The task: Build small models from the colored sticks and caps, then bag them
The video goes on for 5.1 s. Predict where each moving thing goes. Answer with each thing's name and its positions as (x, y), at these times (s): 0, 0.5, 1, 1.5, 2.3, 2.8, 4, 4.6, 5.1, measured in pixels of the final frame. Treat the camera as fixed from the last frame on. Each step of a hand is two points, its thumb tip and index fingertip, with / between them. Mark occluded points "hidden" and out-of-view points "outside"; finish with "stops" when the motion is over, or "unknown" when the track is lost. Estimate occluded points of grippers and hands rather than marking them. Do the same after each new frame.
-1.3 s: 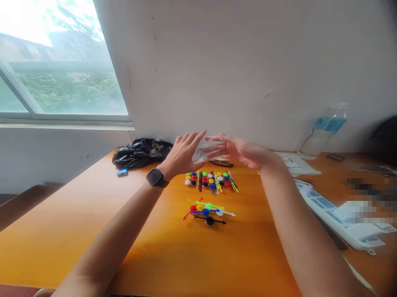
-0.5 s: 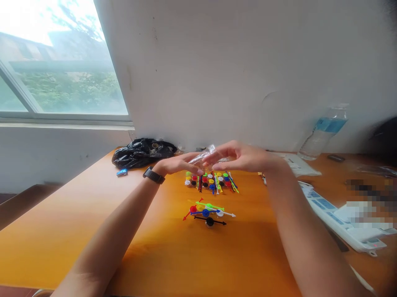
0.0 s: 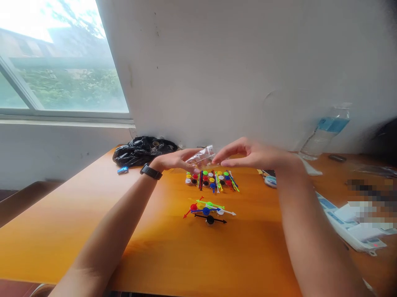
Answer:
clear plastic bag: (201, 156) (191, 155) (193, 157) (189, 157) (199, 141) (200, 140) (161, 118) (180, 167) (188, 184)
yellow arrow spinner: (200, 204) (200, 204) (200, 204) (197, 176) (204, 144) hidden (170, 129) hidden hidden
green arrow spinner: (210, 205) (210, 205) (210, 205) (210, 205) (210, 205) (210, 205) (210, 205) (211, 199) (215, 153)
left hand: (199, 174)/(215, 154) (185, 170)/(193, 150) (184, 174)/(194, 151) (186, 173)/(195, 151) (203, 156)/(205, 126) (208, 158)/(200, 119) (169, 119)/(168, 118) (190, 177)/(188, 170) (197, 189)/(194, 178)
right hand: (224, 167)/(214, 165) (217, 175)/(216, 174) (191, 204)/(191, 201) (197, 166)/(198, 167) (212, 134)/(214, 137) (216, 142)/(215, 142) (218, 204)/(217, 198) (219, 206)/(217, 199) (221, 154)/(222, 158)

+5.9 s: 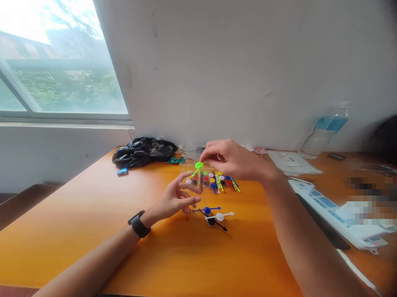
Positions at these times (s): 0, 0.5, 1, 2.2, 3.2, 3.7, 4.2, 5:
clear plastic bag: (191, 186) (192, 186) (190, 186) (190, 191) (161, 184) (165, 190) (179, 206) (184, 204)
yellow arrow spinner: hidden hidden (191, 206) (185, 214) (157, 193) (155, 202) (174, 214) (179, 211)
green arrow spinner: (199, 166) (200, 170) (195, 192) (195, 206) (162, 195) (162, 201) (180, 212) (189, 211)
red arrow spinner: (186, 210) (186, 210) (186, 210) (186, 210) (186, 210) (193, 181) (190, 169) (188, 180)
left hand: (202, 198)/(196, 174) (201, 196)/(196, 174) (198, 197)/(194, 173) (199, 197)/(199, 189) (157, 157)/(157, 164) (165, 161)/(165, 167) (179, 170)/(180, 177) (176, 172)/(175, 168)
right hand: (208, 163)/(204, 169) (211, 165)/(203, 169) (202, 179)/(205, 179) (199, 163)/(197, 165) (183, 194)/(181, 192) (189, 169)/(188, 167) (192, 160)/(188, 159) (192, 171)/(186, 170)

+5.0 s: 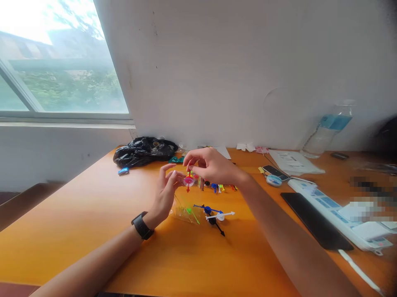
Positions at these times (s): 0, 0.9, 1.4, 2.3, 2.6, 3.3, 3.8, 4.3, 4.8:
clear plastic bag: (185, 204) (186, 211) (184, 199) (196, 185) (188, 194) (186, 195) (187, 194) (192, 180) (198, 186)
yellow arrow spinner: (180, 211) (180, 222) hidden hidden (182, 206) (182, 205) (184, 206) (196, 195) (193, 200)
green arrow spinner: (189, 211) (188, 221) (187, 208) (197, 197) (190, 203) (189, 204) (191, 204) (204, 190) (201, 198)
red arrow spinner: (189, 180) (190, 186) (192, 203) (200, 192) (193, 199) (192, 200) (194, 200) (205, 180) (205, 193)
left hand: (176, 172)/(176, 167) (179, 179)/(182, 188) (176, 178)/(179, 182) (189, 179)/(186, 172) (181, 172)/(183, 179) (178, 169)/(178, 173) (175, 170)/(176, 175) (204, 207)/(205, 186) (211, 211)/(210, 203)
right hand: (193, 171)/(186, 170) (194, 175)/(187, 175) (190, 189)/(193, 188) (200, 171)/(198, 170) (196, 179)/(192, 172) (186, 179)/(190, 174) (195, 174)/(200, 176) (194, 157)/(200, 166) (204, 161)/(201, 165)

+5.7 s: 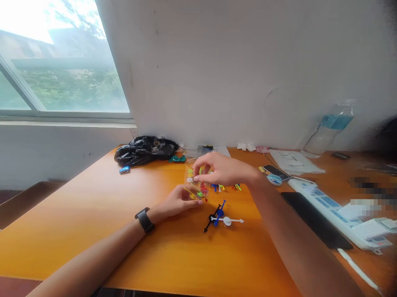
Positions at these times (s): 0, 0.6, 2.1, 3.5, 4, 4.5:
clear plastic bag: (195, 183) (194, 184) (185, 172) (194, 189) stops
yellow arrow spinner: (193, 196) (192, 195) (184, 185) (189, 201) stops
green arrow spinner: (200, 195) (200, 196) (193, 184) (198, 202) stops
red arrow spinner: (203, 191) (203, 192) (195, 178) (203, 199) stops
black arrow spinner: (212, 218) (212, 218) (212, 218) (207, 135) (205, 155) (204, 171)
left hand: (207, 203)/(207, 199) (207, 201)/(207, 198) (198, 186)/(196, 182) (208, 207)/(206, 198) (209, 207)/(208, 201) (209, 207)/(208, 202)
right hand: (199, 182)/(198, 182) (192, 171)/(189, 172) (220, 216)/(216, 211) (220, 138)/(216, 137) (216, 152)/(212, 151) (207, 161)/(204, 162)

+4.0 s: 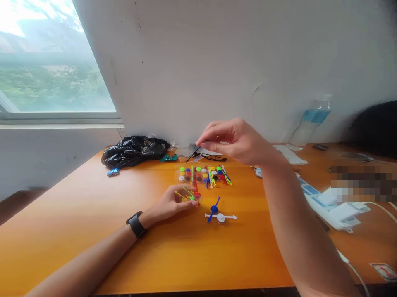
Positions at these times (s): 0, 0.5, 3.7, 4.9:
clear plastic bag: (187, 186) (189, 185) (180, 221) (180, 221)
yellow arrow spinner: (184, 198) (185, 198) (175, 234) (175, 234)
green arrow spinner: (192, 198) (193, 198) (184, 233) (184, 233)
red arrow spinner: (197, 195) (198, 194) (192, 229) (192, 229)
black arrow spinner: (195, 152) (195, 168) (186, 222) (186, 222)
right hand: (203, 149)/(199, 147) (195, 158)/(193, 159) unknown

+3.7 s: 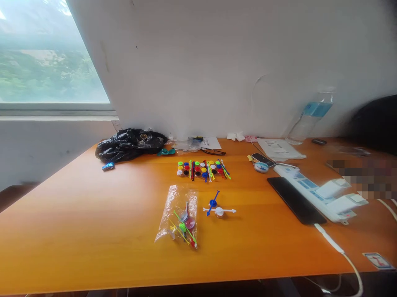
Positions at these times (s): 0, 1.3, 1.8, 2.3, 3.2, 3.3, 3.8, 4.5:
clear plastic bag: (179, 215) (179, 215) (179, 215) (179, 215) (180, 218) (183, 222) (186, 226) (182, 224)
green arrow spinner: (182, 227) (182, 227) (182, 227) (182, 227) (184, 228) (184, 232) (185, 235) (180, 232)
red arrow spinner: (190, 224) (190, 224) (190, 224) (190, 224) (192, 225) (193, 231) (194, 235) (189, 232)
black arrow spinner: (185, 217) (185, 217) (185, 217) (185, 217) (186, 218) (188, 222) (190, 225) (187, 223)
blue arrow spinner: (213, 203) (213, 203) (213, 203) (213, 203) (209, 183) (208, 178) (194, 198) (181, 216)

